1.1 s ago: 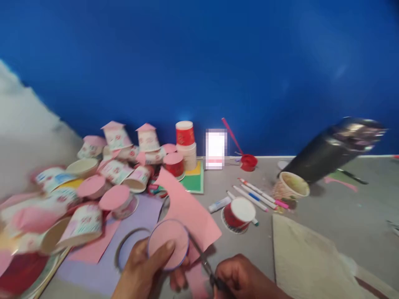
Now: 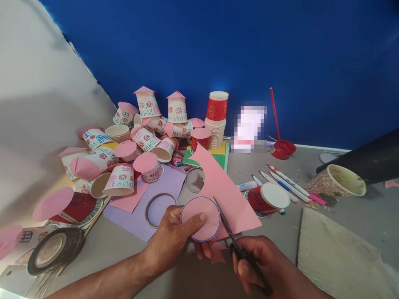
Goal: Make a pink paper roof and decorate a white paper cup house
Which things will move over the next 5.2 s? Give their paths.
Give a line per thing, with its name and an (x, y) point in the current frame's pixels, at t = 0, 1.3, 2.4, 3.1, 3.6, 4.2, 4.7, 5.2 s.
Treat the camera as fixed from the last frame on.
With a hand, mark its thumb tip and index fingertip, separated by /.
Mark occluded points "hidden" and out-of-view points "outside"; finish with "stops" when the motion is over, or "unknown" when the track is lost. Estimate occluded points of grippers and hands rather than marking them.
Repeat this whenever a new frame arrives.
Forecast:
pink paper circle with blue outline: (201, 219) (200, 220) (198, 219) (198, 222) (197, 224) (196, 226) (197, 228) (195, 231)
pink paper sheet with curved cutouts: (226, 196) (225, 197) (224, 196) (229, 204) (229, 207) (227, 210) (228, 213) (230, 216)
black-handled scissors: (236, 246) (236, 246) (236, 247) (235, 249) (235, 250) (236, 252) stops
left hand: (209, 214)/(214, 239) (210, 215)/(213, 240) (208, 214)/(206, 236) (209, 219)/(203, 241) (208, 221)/(202, 243) (207, 224)/(199, 244) (206, 229)/(198, 247) (205, 234)/(195, 250)
right hand: (235, 261)/(238, 275) (227, 261)/(244, 276) (225, 265)/(245, 279) (225, 273)/(244, 282) (228, 274)/(245, 283) (225, 282)/(248, 284) (225, 281)/(245, 285) (226, 286)/(248, 288)

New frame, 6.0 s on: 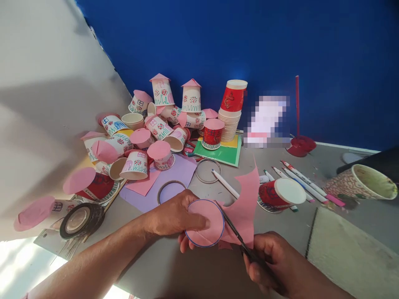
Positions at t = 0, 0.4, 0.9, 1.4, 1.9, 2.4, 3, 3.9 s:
pink paper circle with blue outline: (205, 223) (202, 225) (200, 232) (200, 221) (201, 222) (201, 228) (201, 226) (207, 206)
pink paper sheet with curved cutouts: (240, 213) (237, 217) (232, 221) (219, 233) (220, 232) (221, 227) (220, 217) (218, 194)
black-handled scissors: (244, 247) (244, 250) (244, 253) (242, 245) (242, 244) (242, 247) (243, 245) (252, 227)
left hand: (210, 227)/(204, 241) (205, 233)/(200, 246) (204, 239)/(201, 251) (207, 225)/(194, 243) (207, 222)/(197, 241) (206, 230)/(195, 249) (207, 228)/(198, 243) (215, 213)/(225, 206)
right hand: (242, 270)/(255, 279) (245, 276)/(256, 283) (246, 279)/(250, 292) (241, 269)/(256, 282) (240, 272)/(252, 282) (239, 275)/(251, 287) (236, 270)/(253, 277) (242, 243)/(249, 248)

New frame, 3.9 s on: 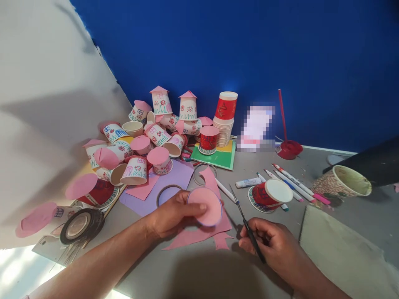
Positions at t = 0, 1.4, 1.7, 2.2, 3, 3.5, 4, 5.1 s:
pink paper circle with blue outline: (204, 207) (194, 190) (219, 222) (230, 231) (232, 230) (232, 233) (233, 233) (233, 236)
black-handled scissors: (247, 227) (235, 218) stops
left hand: (211, 212)/(221, 207) (200, 197)/(203, 194) (224, 234)/(227, 222) (243, 272)/(235, 240) (236, 240)/(231, 239) (237, 241)/(231, 243) (237, 244)/(231, 247) (238, 253)/(232, 254)
right hand: (238, 242)/(245, 248) (250, 227)/(246, 227) (245, 232)/(236, 213) (241, 231)/(243, 240) (237, 234)/(236, 222) (236, 233)/(249, 247) (236, 233)/(250, 248) (235, 237)/(249, 256)

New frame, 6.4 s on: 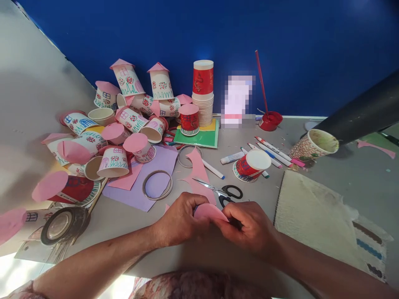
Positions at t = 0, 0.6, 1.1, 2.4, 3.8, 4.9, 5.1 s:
pink paper circle with blue outline: (210, 213) (215, 203) (213, 212) (179, 171) (188, 179) (188, 184) (189, 182)
black-handled scissors: (220, 192) (220, 192) (220, 192) (224, 193) (220, 209) (220, 213) (220, 212)
left hand: (210, 223)/(213, 226) (208, 200)/(213, 207) (213, 206)/(211, 204) (177, 167)/(180, 174) (187, 176)/(192, 180) (188, 178)/(198, 182) (187, 177)/(196, 184)
right hand: (217, 215)/(231, 230) (221, 206)/(223, 213) (225, 205)/(227, 213) (226, 204)/(225, 204) (221, 222)/(228, 230) (220, 227)/(228, 236) (219, 226)/(228, 232)

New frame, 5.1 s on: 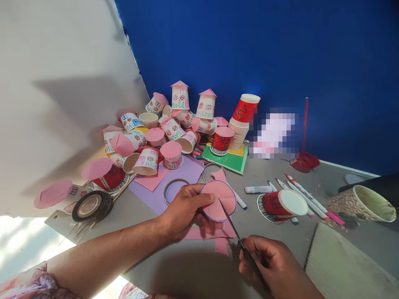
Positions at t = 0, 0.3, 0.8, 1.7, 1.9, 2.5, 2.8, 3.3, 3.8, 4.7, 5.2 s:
pink paper circle with blue outline: (218, 201) (212, 187) (211, 194) (247, 231) (247, 231) (245, 238) (246, 243) (247, 250) (247, 251) (247, 255) (245, 251)
black-handled scissors: (241, 244) (246, 230) (247, 229) (253, 223) stops
left hand: (220, 196)/(224, 205) (215, 188)/(211, 195) (221, 192)/(216, 194) (253, 214)/(235, 213) (256, 218)/(239, 217) (251, 223)/(235, 223) (252, 228)/(238, 233) (253, 236)/(243, 240) (252, 237)/(241, 240) (251, 237)/(243, 242) (245, 238)/(244, 243)
right hand: (238, 260)/(247, 271) (240, 245)/(253, 248) (255, 241)/(257, 240) (260, 232)/(266, 247) (261, 228)/(262, 243) (255, 232)/(257, 246) (252, 234)/(255, 246) (251, 238)/(257, 256) (251, 239)/(257, 255) (251, 239)/(256, 255) (256, 237)/(256, 252)

